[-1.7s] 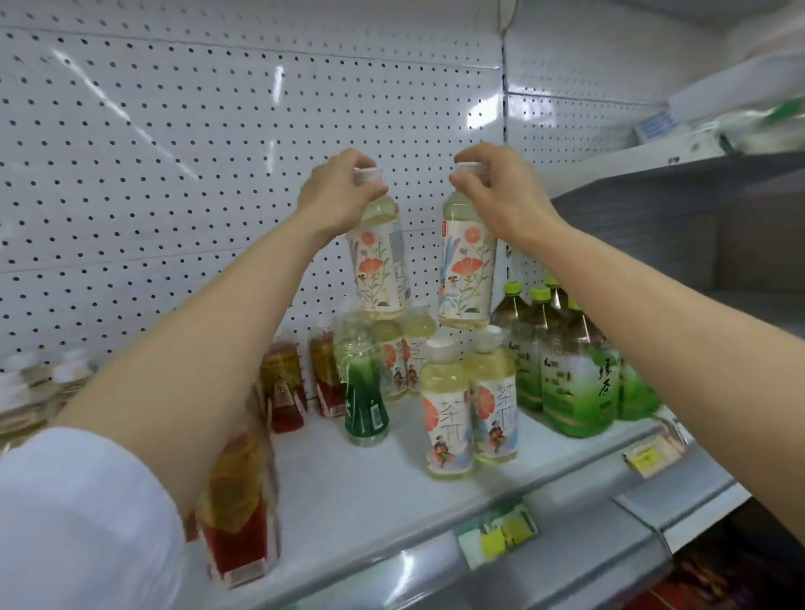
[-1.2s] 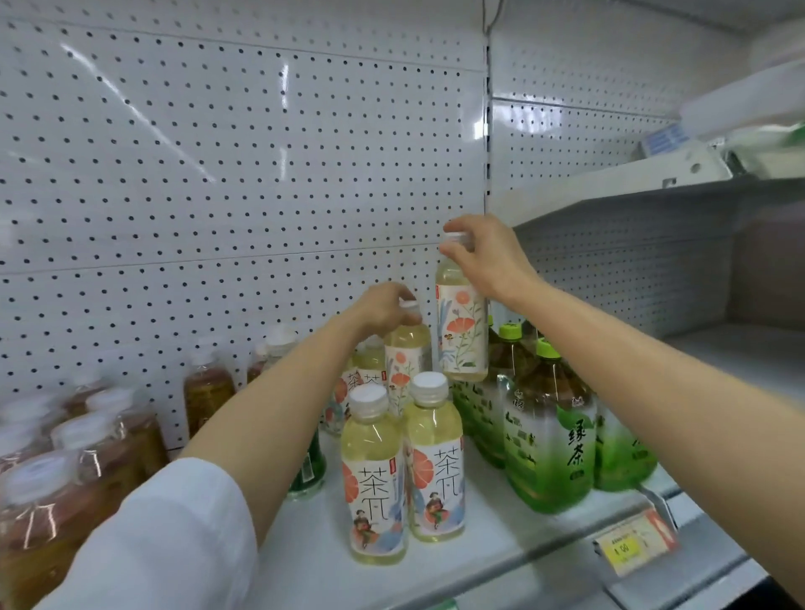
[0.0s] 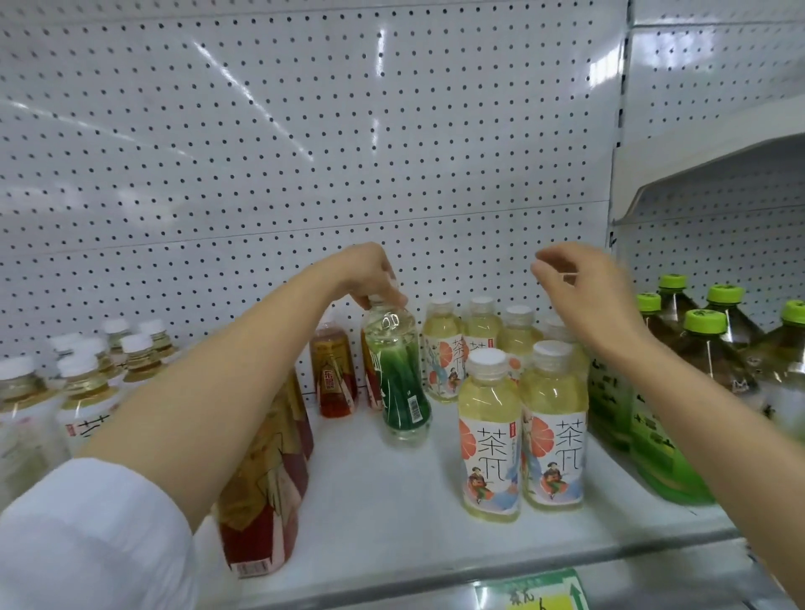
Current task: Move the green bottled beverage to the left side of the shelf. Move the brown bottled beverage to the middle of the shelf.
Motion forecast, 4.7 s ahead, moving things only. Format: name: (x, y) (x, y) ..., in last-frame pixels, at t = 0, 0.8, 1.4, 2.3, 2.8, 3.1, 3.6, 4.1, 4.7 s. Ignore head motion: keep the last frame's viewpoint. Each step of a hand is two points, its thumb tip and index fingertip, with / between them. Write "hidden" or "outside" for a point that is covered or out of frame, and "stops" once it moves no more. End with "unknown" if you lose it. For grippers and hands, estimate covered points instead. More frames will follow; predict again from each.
green sports drink bottle: (399, 371) (381, 415) (247, 549) outside outside outside outside stops
brown energy drink bottle: (258, 491) (258, 491) (258, 491) (258, 491) (258, 491) (258, 491) (258, 491) (258, 491) (263, 472)
brown energy drink bottle: hidden hidden hidden (192, 441) (192, 441) (192, 441) (192, 441) (192, 441) (219, 428)
left hand: (408, 302)/(393, 286) (300, 367)/(271, 318) (228, 463)/(218, 382) outside outside outside outside (141, 541)/(84, 459) (241, 460)/(203, 424)
right hand: (535, 261)/(536, 248) (348, 435)/(415, 326) (193, 591)/(280, 435) outside outside outside outside (203, 529)/(211, 469) (220, 513)/(285, 414)

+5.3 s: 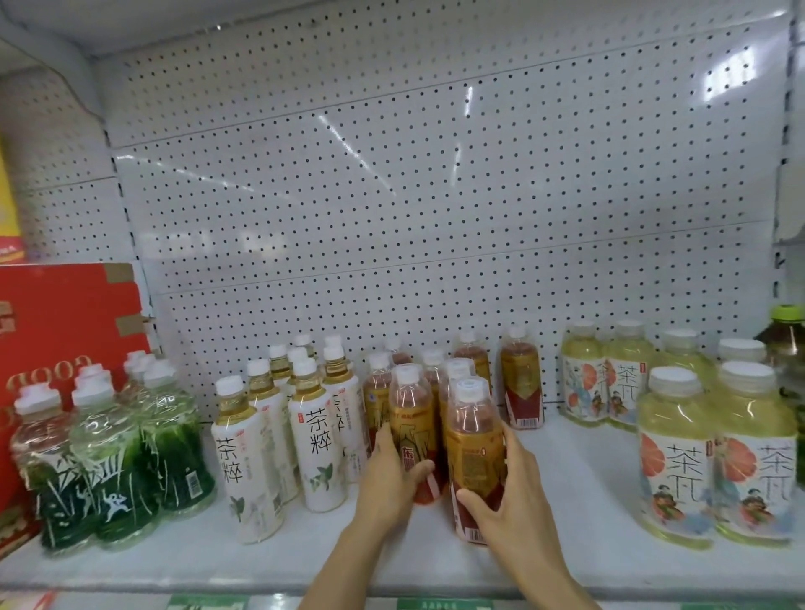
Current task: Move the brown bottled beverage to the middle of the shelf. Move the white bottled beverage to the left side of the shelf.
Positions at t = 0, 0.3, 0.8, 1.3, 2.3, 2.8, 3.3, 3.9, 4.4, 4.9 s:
brown energy drink bottle: (380, 400) (380, 400) (386, 413) (439, 371) stops
brown energy drink bottle: (521, 377) (521, 377) (521, 377) (521, 377) (505, 352) (502, 349) (502, 354) (502, 354) (502, 354) hidden
brown energy drink bottle: (396, 353) (396, 353) (396, 353) (396, 353) (417, 348) (417, 354) (419, 372) stops
white-label tea bottle: (247, 460) (247, 460) (247, 460) (247, 460) (247, 460) (247, 460) (247, 460) (247, 460) (247, 460) (267, 455)
left hand: (430, 458)/(399, 421) (438, 467)/(421, 425) (392, 369)/(384, 364) (443, 362)/(440, 339) (435, 348)/(443, 343) (431, 326)/(433, 323) (462, 391)/(447, 343) (443, 479)/(435, 398) (317, 556)/(292, 475) (280, 502)/(259, 472)
right hand: (453, 485)/(503, 411) (453, 488)/(501, 412) (456, 368)/(462, 340) (468, 362)/(456, 355) (493, 334)/(509, 321) (492, 333)/(506, 332) (477, 354)/(474, 341) (464, 432)/(470, 388) (374, 553)/(374, 497) (321, 490)/(328, 443)

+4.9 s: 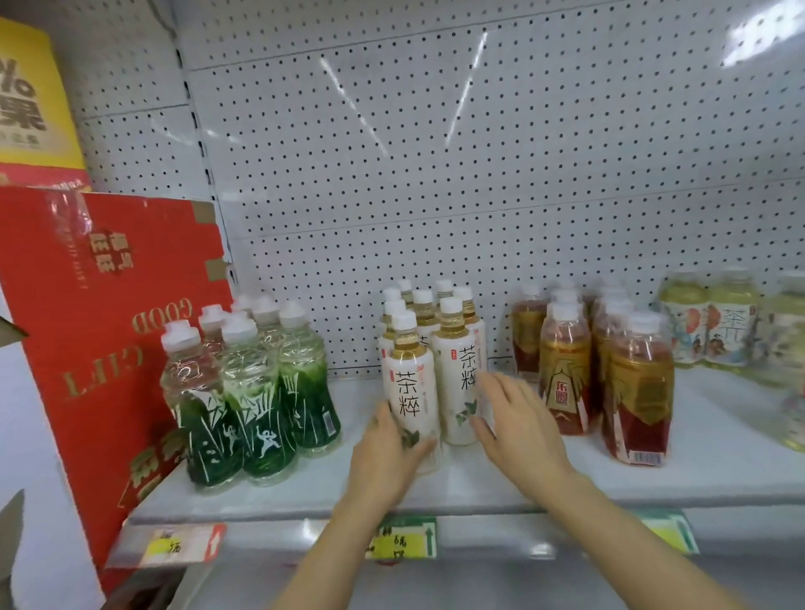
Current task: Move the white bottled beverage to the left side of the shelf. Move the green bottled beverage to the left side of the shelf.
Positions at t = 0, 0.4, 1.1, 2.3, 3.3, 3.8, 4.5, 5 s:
green sports drink bottle: (306, 380) (306, 380) (306, 380) (378, 394) (359, 382) stops
green sports drink bottle: (255, 400) (255, 400) (255, 400) (347, 371) (366, 355) stops
green sports drink bottle: (268, 327) (268, 327) (268, 327) (268, 327) (268, 327) (296, 354) (286, 354) (286, 354)
white-label tea bottle: (411, 392) (417, 392) (454, 391) stops
white-label tea bottle: (457, 372) (457, 360) (501, 373) stops
left hand: (434, 435)/(401, 410) (436, 432)/(403, 401) (355, 419)/(297, 384) (356, 394)/(324, 367) (240, 425)/(182, 398) (236, 429)/(184, 396) (221, 401)/(154, 376) (364, 374)/(333, 344)
right hand: (475, 423)/(479, 379) (431, 389)/(472, 356) (500, 381)/(535, 344) (359, 395)/(413, 351) (275, 402)/(312, 355) (285, 384)/(306, 360) (297, 403)/(309, 364) (355, 462)/(354, 430)

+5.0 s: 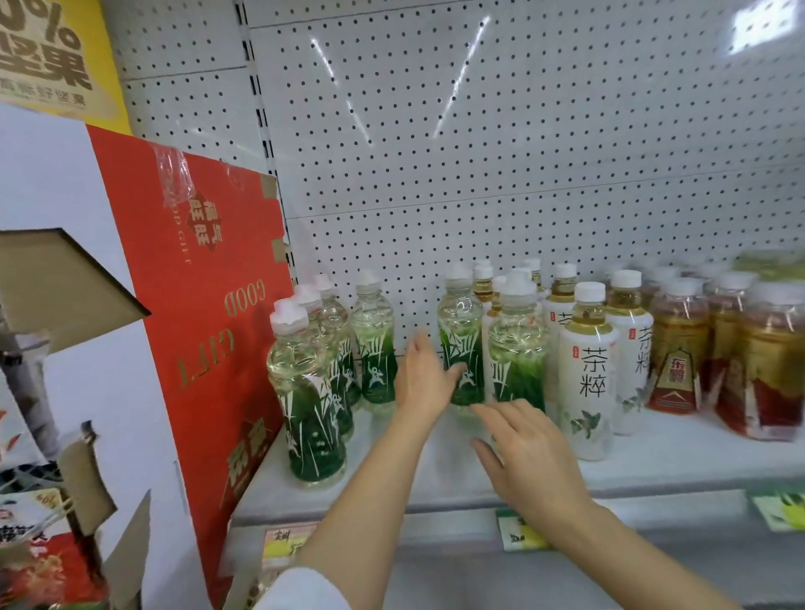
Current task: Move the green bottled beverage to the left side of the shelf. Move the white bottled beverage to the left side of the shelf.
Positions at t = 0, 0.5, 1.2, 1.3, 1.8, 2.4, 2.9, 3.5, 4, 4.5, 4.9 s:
green sports drink bottle: (518, 352) (519, 366) (454, 381) (438, 383) (385, 384) (366, 385) (368, 387) (368, 386) (365, 381) (378, 376) (378, 376)
green sports drink bottle: (462, 337) (444, 351) (381, 358) (381, 336) stops
left hand: (465, 358)/(423, 328) (465, 358)/(420, 340) (395, 383)/(351, 352) (370, 399)/(334, 364) (339, 421)/(274, 388) (344, 427)/(282, 386) (374, 435)/(281, 370) (372, 435)/(282, 369) (345, 431)/(274, 384) (502, 394)/(461, 348) (537, 347)/(478, 323)
right hand: (480, 449)/(479, 415) (502, 426)/(546, 369) (434, 418)/(466, 369) (420, 422)/(449, 370) (375, 423)/(394, 380) (355, 432)/(372, 389) (386, 370)/(385, 364) (398, 326)/(372, 331) (363, 416)/(389, 361) (586, 406)/(650, 349) (566, 389)/(612, 316)

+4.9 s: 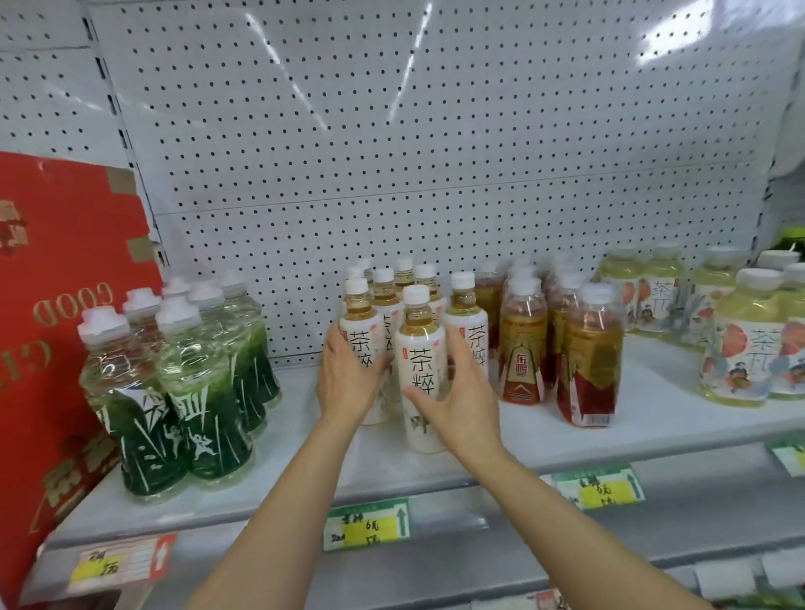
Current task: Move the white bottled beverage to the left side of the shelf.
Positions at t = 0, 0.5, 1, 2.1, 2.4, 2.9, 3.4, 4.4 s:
white-label tea bottle: (423, 370) (527, 363) (678, 356) (647, 337) stops
white-label tea bottle: (467, 333) (467, 333) (467, 333) (467, 333) (477, 345) stops
white-label tea bottle: (362, 350) (332, 363) (318, 358) (313, 328) stops
white-label tea bottle: (387, 321) (387, 321) (387, 321) (387, 321) (390, 339) (319, 369) (306, 387) (306, 387)
left hand: (394, 347)/(342, 324) (356, 362)/(312, 343) (339, 361)/(301, 343) (338, 312)/(288, 283) (413, 292)/(386, 264) (326, 318)/(321, 294) (358, 264)/(344, 239) (356, 290)/(369, 282)
right hand: (402, 389)/(447, 317) (506, 387)/(548, 318) (645, 372)/(715, 316) (442, 354)/(484, 284) (456, 343)/(492, 282) (458, 342)/(498, 282) (457, 318)/(494, 268) (409, 287)/(406, 267)

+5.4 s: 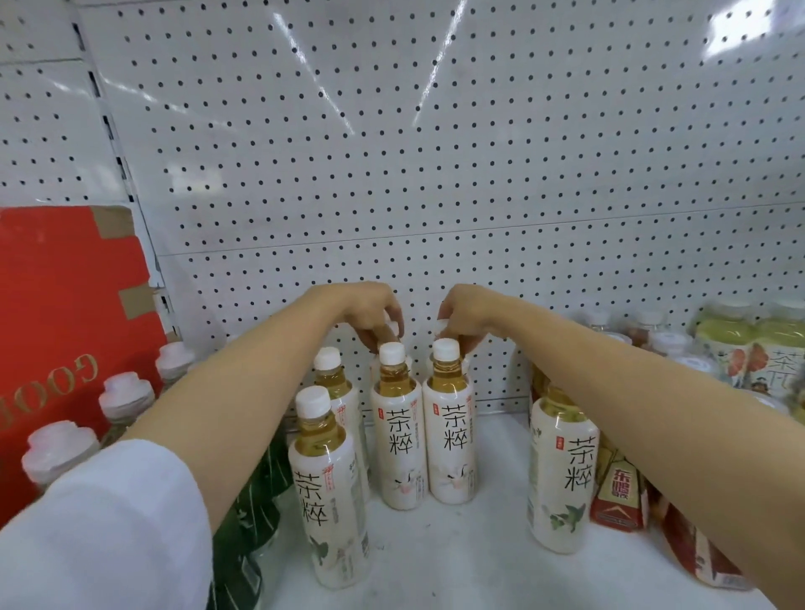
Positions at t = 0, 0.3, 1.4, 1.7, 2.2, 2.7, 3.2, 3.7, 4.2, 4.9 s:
white-label tea bottle: outside outside outside outside outside outside outside outside (644, 517) (477, 517)
white-label tea bottle: (562, 465) (562, 465) (564, 472) (515, 484) (468, 459) (469, 466) stops
white-label tea bottle: (341, 409) (341, 409) (341, 409) (341, 409) (341, 409) (334, 424) (326, 493) (373, 532) (385, 527) (397, 516)
white-label tea bottle: (328, 488) (328, 488) (337, 481) (392, 479) (396, 479) (411, 510) stops
white-label tea bottle: (384, 358) (378, 368) (380, 396) (380, 396) (380, 396) (380, 396) hidden hidden hidden hidden
white-label tea bottle: (447, 346) (426, 362) (428, 372) (428, 372) (428, 372) (428, 372) hidden hidden hidden hidden
left hand: (395, 342)/(398, 335) (388, 341)/(396, 334) (374, 526)/(318, 483) (431, 518)/(371, 470) (429, 518)/(375, 450) (366, 445)/(320, 423) (357, 520)/(314, 490) (405, 576)/(351, 510) (417, 573)/(358, 505) (432, 577)/(393, 493)
right hand: (439, 337)/(444, 320) (415, 343)/(425, 321) (528, 448)/(567, 362) (483, 457)/(524, 367) (440, 492)/(478, 424) (517, 524)/(539, 458) (771, 548)/outside (783, 522)/(802, 476) (624, 595)/(630, 522) (462, 585)/(482, 487)

